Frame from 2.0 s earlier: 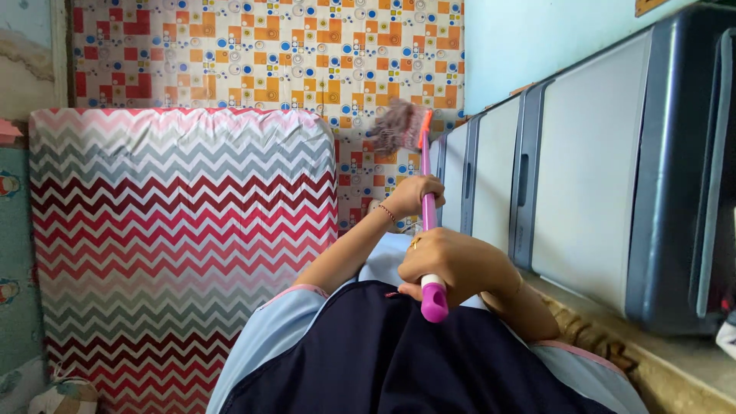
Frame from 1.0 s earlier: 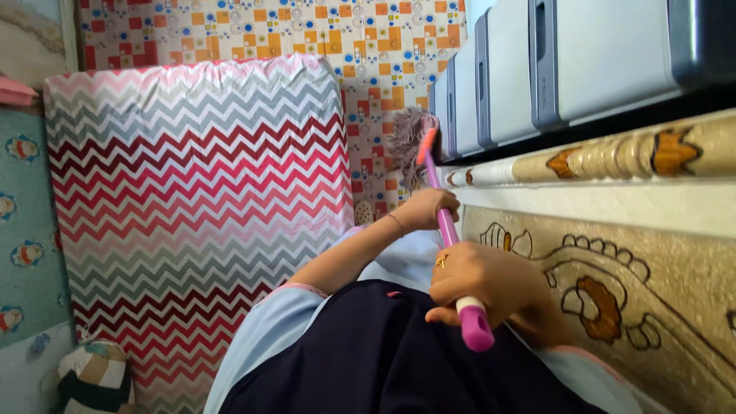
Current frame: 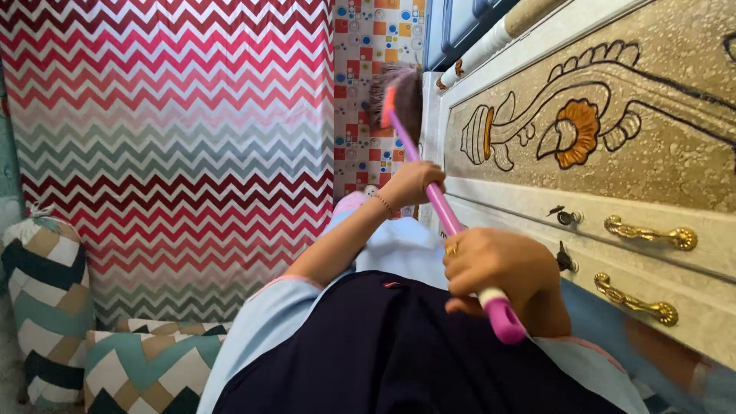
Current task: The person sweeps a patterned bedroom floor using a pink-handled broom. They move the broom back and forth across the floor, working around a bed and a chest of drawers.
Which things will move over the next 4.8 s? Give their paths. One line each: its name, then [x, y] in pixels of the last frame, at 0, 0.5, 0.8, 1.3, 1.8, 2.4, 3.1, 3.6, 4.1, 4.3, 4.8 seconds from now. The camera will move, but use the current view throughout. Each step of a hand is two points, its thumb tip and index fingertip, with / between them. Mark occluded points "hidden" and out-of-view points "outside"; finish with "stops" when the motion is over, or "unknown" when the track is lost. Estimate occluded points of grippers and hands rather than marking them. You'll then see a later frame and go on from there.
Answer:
pink-handled mop: [434, 193] [397, 248] [391, 292] [381, 340] outside outside [402, 327] [401, 357] [368, 260] [369, 277] [367, 281]
left hand: [436, 191]/[434, 192] [401, 236]/[404, 233] [402, 267]/[399, 264] [387, 303]/[393, 298] [396, 353]/[404, 347] [416, 412]/[416, 409] [400, 283]/[403, 281] [399, 334]/[403, 319] [377, 231]/[385, 219] [379, 253]/[384, 245] [374, 261]/[382, 254]
right hand: [448, 306]/[481, 295] [422, 403]/[454, 390] outside outside outside outside outside outside [354, 394]/[376, 400] outside [349, 392]/[372, 402]

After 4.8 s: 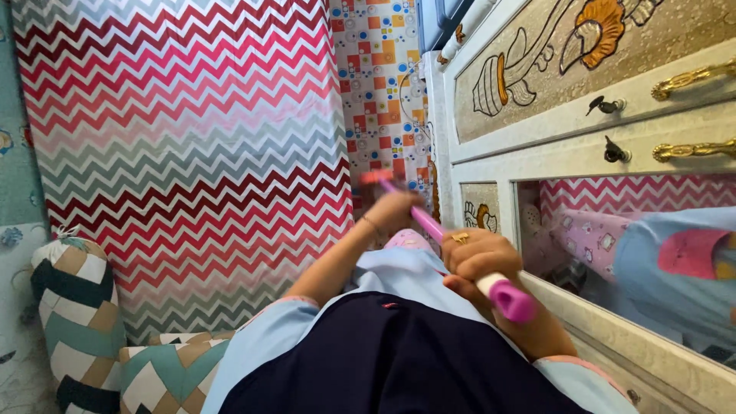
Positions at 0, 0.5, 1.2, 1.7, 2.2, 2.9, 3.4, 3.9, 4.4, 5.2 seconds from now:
pink-handled mop: [419, 215] [435, 156] [451, 49] [470, 80] outside outside outside outside outside outside
left hand: [414, 218]/[421, 209] [424, 164]/[425, 158] [436, 68]/[439, 55] [462, 110]/[452, 111] [421, 27]/[421, 21] outside outside outside outside outside
right hand: [438, 278]/[463, 289] [467, 203]/[486, 222] [488, 58]/[506, 70] [497, 19]/[521, 30] outside outside outside outside outside outside

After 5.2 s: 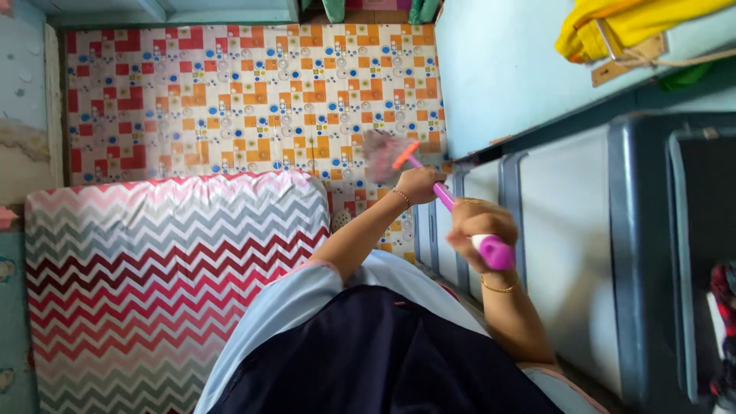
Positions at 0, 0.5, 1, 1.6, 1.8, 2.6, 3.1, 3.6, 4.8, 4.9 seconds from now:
pink-handled mop: [440, 192] [358, 155] [379, 140] [409, 84] [369, 77] outside outside outside outside outside
left hand: [435, 190]/[437, 187] [359, 165]/[361, 162] [378, 158]/[381, 157] [402, 114]/[403, 112] [360, 105]/[359, 103] [396, 33]/[397, 30] [339, 22]/[337, 18] outside outside outside
right hand: [444, 237]/[458, 241] [385, 179]/[403, 183] [404, 143]/[426, 153] [442, 71]/[464, 67] [433, 57]/[453, 55] outside outside outside outside outside

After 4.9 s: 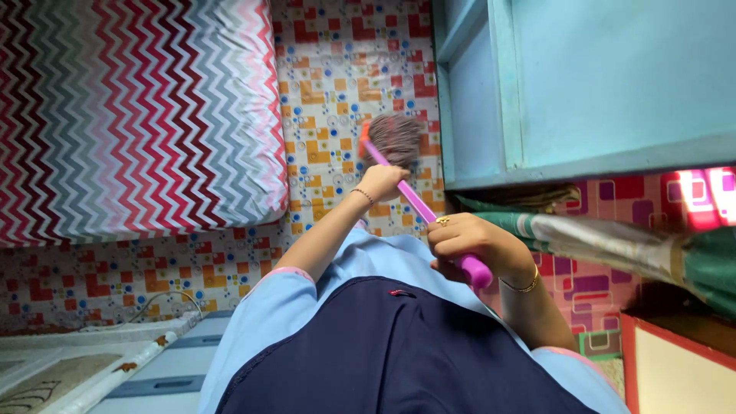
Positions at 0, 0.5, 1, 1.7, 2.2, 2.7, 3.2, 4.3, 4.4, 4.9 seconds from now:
pink-handled mop: [406, 191] [397, 128] [368, 86] outside outside outside outside outside outside outside
left hand: [398, 189]/[401, 184] [400, 141]/[404, 138] [371, 107]/[374, 104] [439, 13]/[443, 8] [374, 2]/outside outside outside outside outside outside
right hand: [424, 262]/[450, 266] [403, 180]/[421, 178] [369, 100]/[394, 107] outside outside outside outside outside outside outside

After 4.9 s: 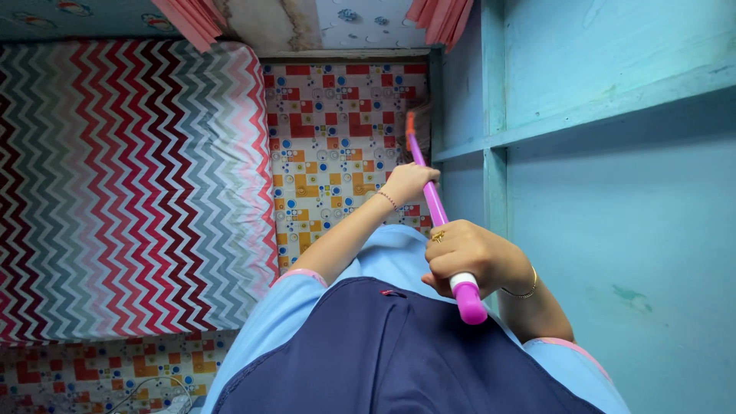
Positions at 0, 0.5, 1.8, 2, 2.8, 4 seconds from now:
pink-handled mop: [430, 192] [349, 267] outside outside outside outside
left hand: [428, 183]/[432, 181] [347, 247]/[349, 236] [427, 370]/[430, 367] [443, 397]/[444, 393] outside outside
right hand: [420, 273]/[454, 278] [388, 373]/[417, 380] outside outside outside outside

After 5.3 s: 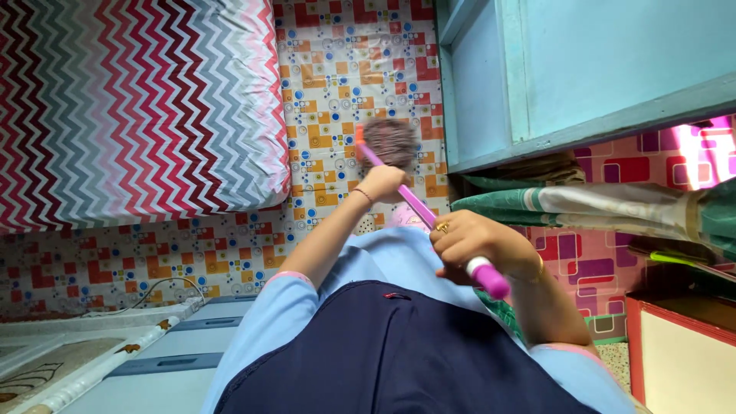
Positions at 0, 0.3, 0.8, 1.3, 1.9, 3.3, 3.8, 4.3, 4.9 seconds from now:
pink-handled mop: [405, 193] [375, 163] [447, 72] [395, 24] outside outside outside outside outside
left hand: [402, 196]/[402, 191] [372, 177]/[370, 170] [446, 102]/[445, 102] [386, 69]/[381, 67] [439, 1]/outside outside outside outside outside
right hand: [432, 269]/[461, 275] [441, 202]/[469, 205] [448, 83]/[472, 89] outside outside outside outside outside outside

